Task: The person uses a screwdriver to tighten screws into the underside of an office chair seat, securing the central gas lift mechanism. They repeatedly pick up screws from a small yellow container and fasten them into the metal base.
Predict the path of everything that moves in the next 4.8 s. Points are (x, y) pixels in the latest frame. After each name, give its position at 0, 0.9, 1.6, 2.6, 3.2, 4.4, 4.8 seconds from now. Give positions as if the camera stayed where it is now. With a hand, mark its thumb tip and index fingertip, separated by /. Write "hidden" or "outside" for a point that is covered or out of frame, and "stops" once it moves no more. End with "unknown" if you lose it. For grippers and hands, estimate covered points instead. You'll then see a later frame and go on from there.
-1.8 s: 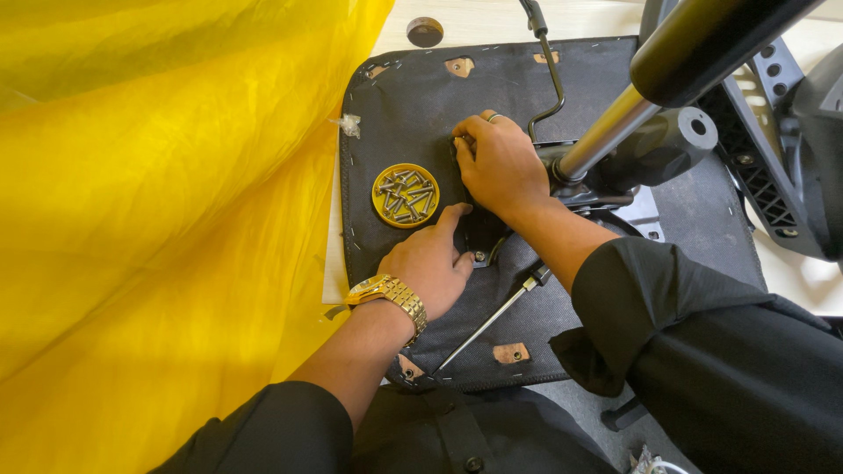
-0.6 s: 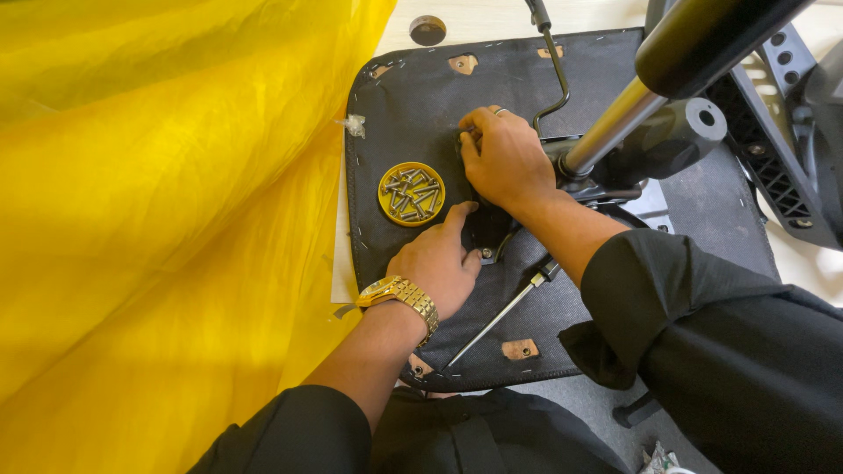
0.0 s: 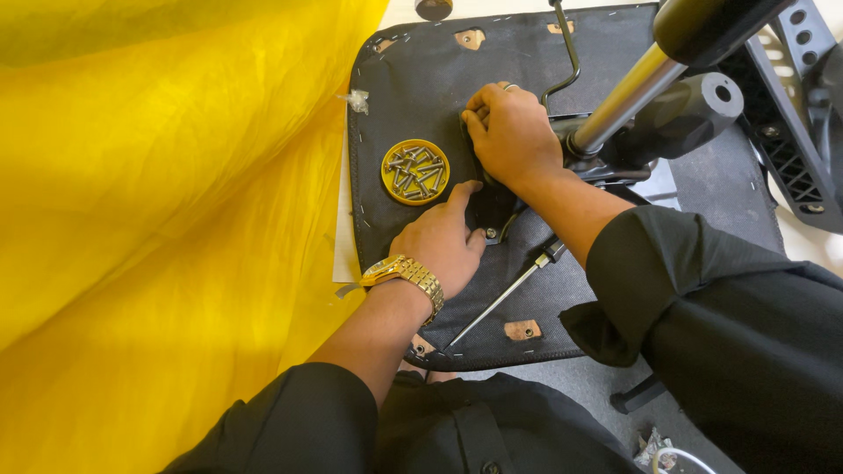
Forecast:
black-handled screwdriver: (537, 265) (537, 265) (537, 265) (537, 265) (534, 259) (623, 194) (589, 170)
left hand: (481, 234)/(472, 183) (479, 233)/(472, 185) (478, 235)/(470, 184) (477, 235)/(470, 186) (477, 240)/(467, 184) (428, 232)/(427, 226) (431, 231)/(432, 217)
right hand: (467, 115)/(473, 111) (467, 119)/(469, 105) (466, 118)/(475, 112) (473, 136)/(474, 120) (570, 256)/(539, 228) (677, 196)/(794, 156) (616, 169)/(739, 105)

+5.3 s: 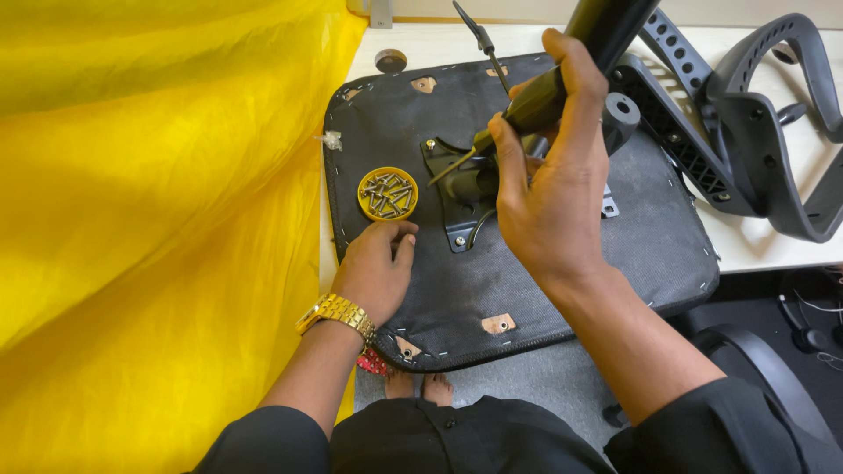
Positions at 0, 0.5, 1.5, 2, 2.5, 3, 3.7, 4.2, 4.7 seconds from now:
black-handled screwdriver: (498, 134) (487, 80) (480, 69) (458, 50) (462, 52) (463, 55) (465, 60) hidden hidden
left hand: (411, 235)/(410, 225) (420, 245)/(407, 205) (414, 245)/(407, 205) (415, 243)/(406, 203) (413, 243)/(407, 203) (412, 247)/(407, 204) (441, 128)/(419, 92) outside outside
right hand: (501, 123)/(554, 60) (495, 66)/outside (485, 49)/outside outside outside (478, 10)/outside (475, 12)/outside (462, 57)/(469, 39) (458, 60)/(478, 20)

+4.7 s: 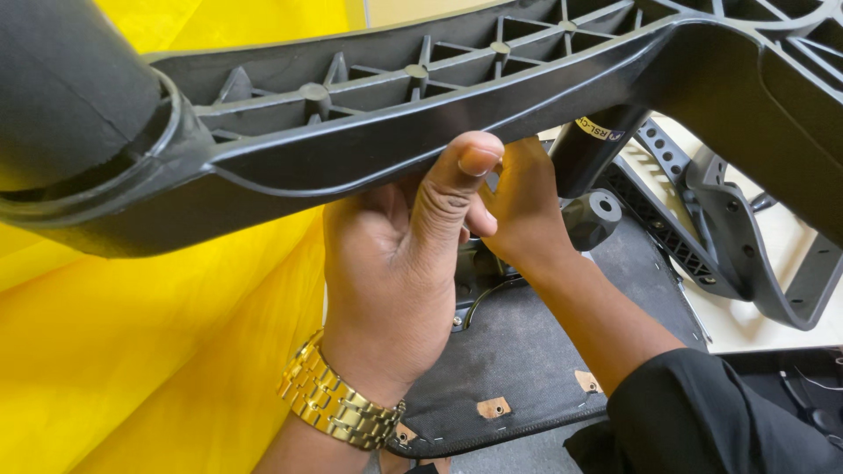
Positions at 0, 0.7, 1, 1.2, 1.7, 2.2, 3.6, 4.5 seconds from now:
black-handled screwdriver: hidden (486, 160) (487, 160) (487, 172) (479, 188) (481, 193) (448, 181) (468, 171)
black star-shaped chair base: (487, 92) (459, 83) (454, 82) (463, 84) (485, 91) stops
left hand: (481, 166)/(493, 151) (457, 119)/(471, 123) (455, 129)/(474, 124) (456, 134)/(469, 126) (413, 241)/(411, 230) (421, 265)/(414, 244) (441, 272)/(428, 233) (445, 274)/(429, 230)
right hand: (447, 182)/(464, 149) (474, 165)/(476, 126) (474, 173)/(478, 126) (482, 171)/(488, 110) (480, 174)/(510, 117) (484, 166)/(521, 130) (454, 149)/(459, 120) (484, 134)/(486, 91)

